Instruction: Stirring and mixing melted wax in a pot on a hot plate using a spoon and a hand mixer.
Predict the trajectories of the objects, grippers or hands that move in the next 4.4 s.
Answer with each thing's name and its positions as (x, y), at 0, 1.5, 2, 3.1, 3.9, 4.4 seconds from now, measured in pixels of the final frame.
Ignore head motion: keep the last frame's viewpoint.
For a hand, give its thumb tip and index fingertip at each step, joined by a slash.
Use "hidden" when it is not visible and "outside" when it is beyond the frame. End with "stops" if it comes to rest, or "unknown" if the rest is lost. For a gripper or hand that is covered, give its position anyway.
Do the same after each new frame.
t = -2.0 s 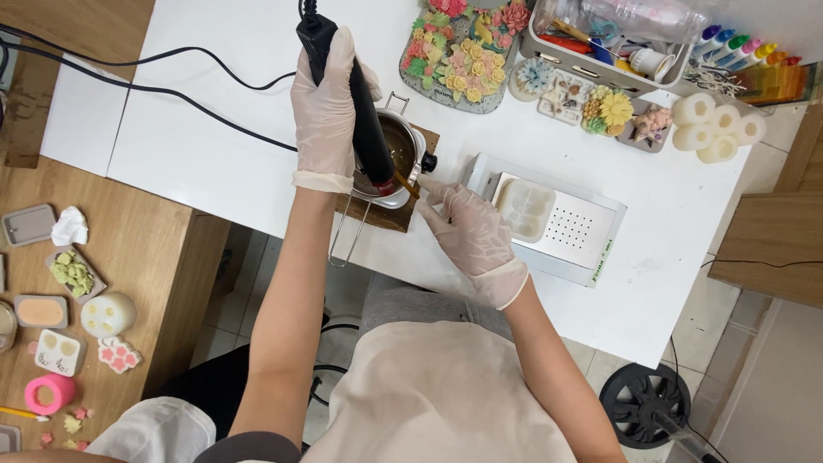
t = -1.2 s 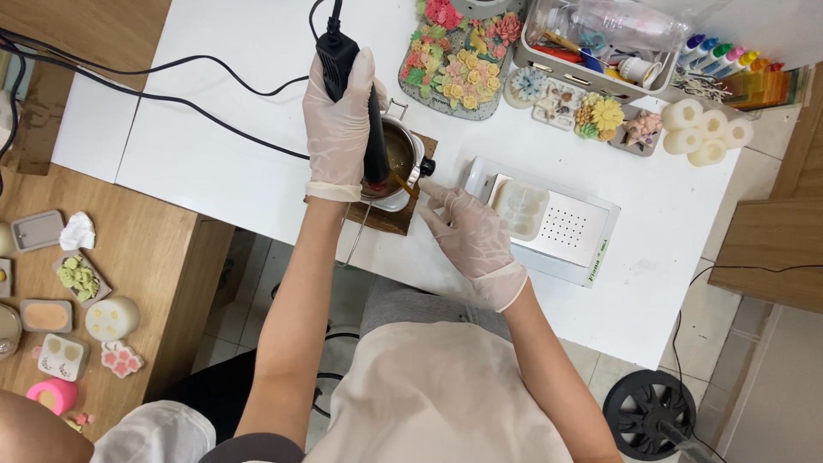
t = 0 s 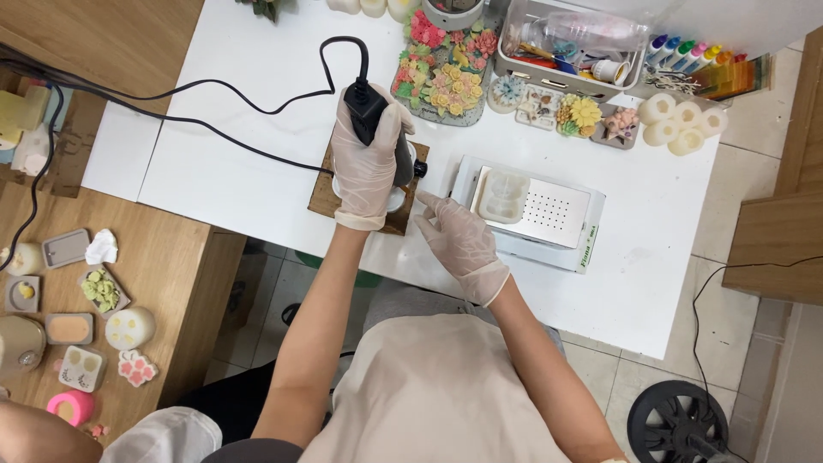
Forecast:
left hand: (398, 106)/(389, 101) (387, 99)/(378, 101) (385, 97)/(379, 101) (380, 93)/(374, 98) (381, 105)/(377, 110) (367, 101)/(363, 105)

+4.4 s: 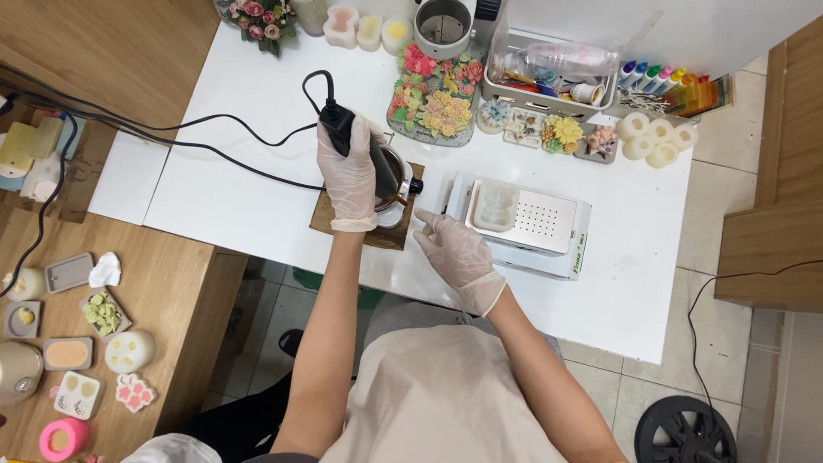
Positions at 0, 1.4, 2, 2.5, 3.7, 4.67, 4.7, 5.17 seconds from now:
black heat gun with red nozzle: (365, 152) (337, 162) (303, 166) (265, 187) (260, 237) (235, 217) stops
small gold spoon: (400, 201) (391, 201) (391, 189) (378, 189) (361, 196) (363, 191) (363, 191) (364, 200)
left hand: (364, 118)/(360, 122) (331, 133)/(332, 136) (289, 141)/(291, 143) (206, 173)/(253, 165) (213, 214)/(223, 247) (327, 205)/(309, 216) (344, 209)/(325, 222) unknown
right hand: (417, 238)/(418, 213) (403, 203)/(411, 218) (410, 194)/(423, 201) (401, 204)/(414, 212) (403, 212)/(417, 221) (417, 210)/(421, 215) (416, 211)/(420, 214) (381, 232)/(388, 231)

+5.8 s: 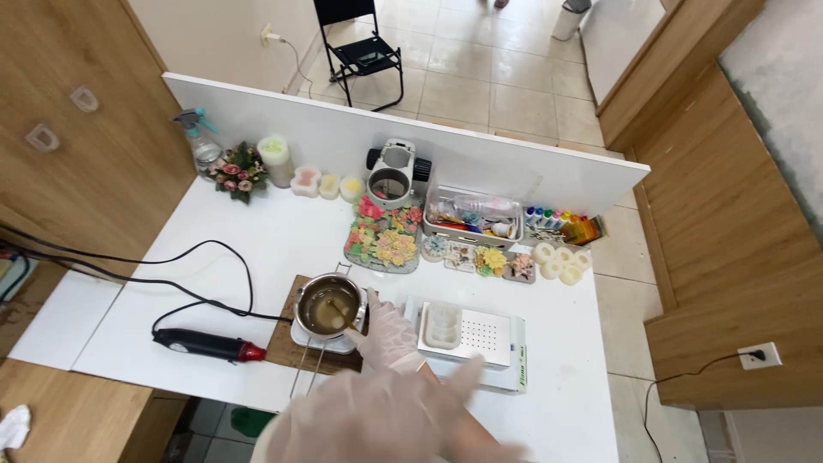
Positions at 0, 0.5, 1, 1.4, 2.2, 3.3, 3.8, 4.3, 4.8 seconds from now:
small gold spoon: (342, 316) (338, 298) (326, 299) (317, 299) (324, 300) (319, 297) stops
left hand: (436, 414)/(409, 417) (314, 348)/(278, 334) (319, 351)/(341, 356) stops
right hand: (343, 334)/(361, 296) (354, 308)/(360, 300) (337, 288)/(341, 286) (335, 284)/(334, 284) (342, 290)/(342, 292) (329, 286)/(330, 286) (331, 287)/(332, 288) (333, 277)/(333, 278) (335, 276)/(337, 279)

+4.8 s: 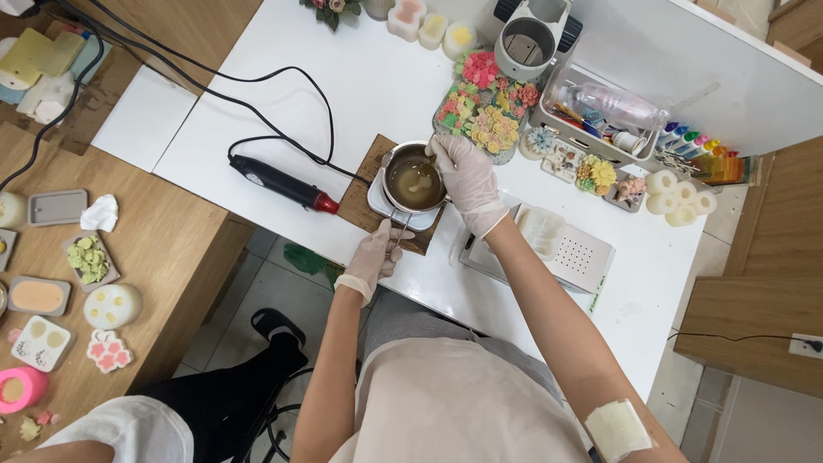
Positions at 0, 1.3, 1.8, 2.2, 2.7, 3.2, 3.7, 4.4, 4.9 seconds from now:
small gold spoon: (422, 163) (424, 168) (427, 182) (429, 182) (425, 180) (415, 171) (415, 169) (420, 179) (423, 180)
right hand: (434, 147)/(433, 151) (434, 167)/(434, 167) (433, 165)/(432, 167) (436, 167)/(433, 167) (433, 172)/(434, 169) (424, 162)/(423, 162) (422, 162)/(421, 163) (423, 166)/(424, 169) (430, 166)/(428, 164)

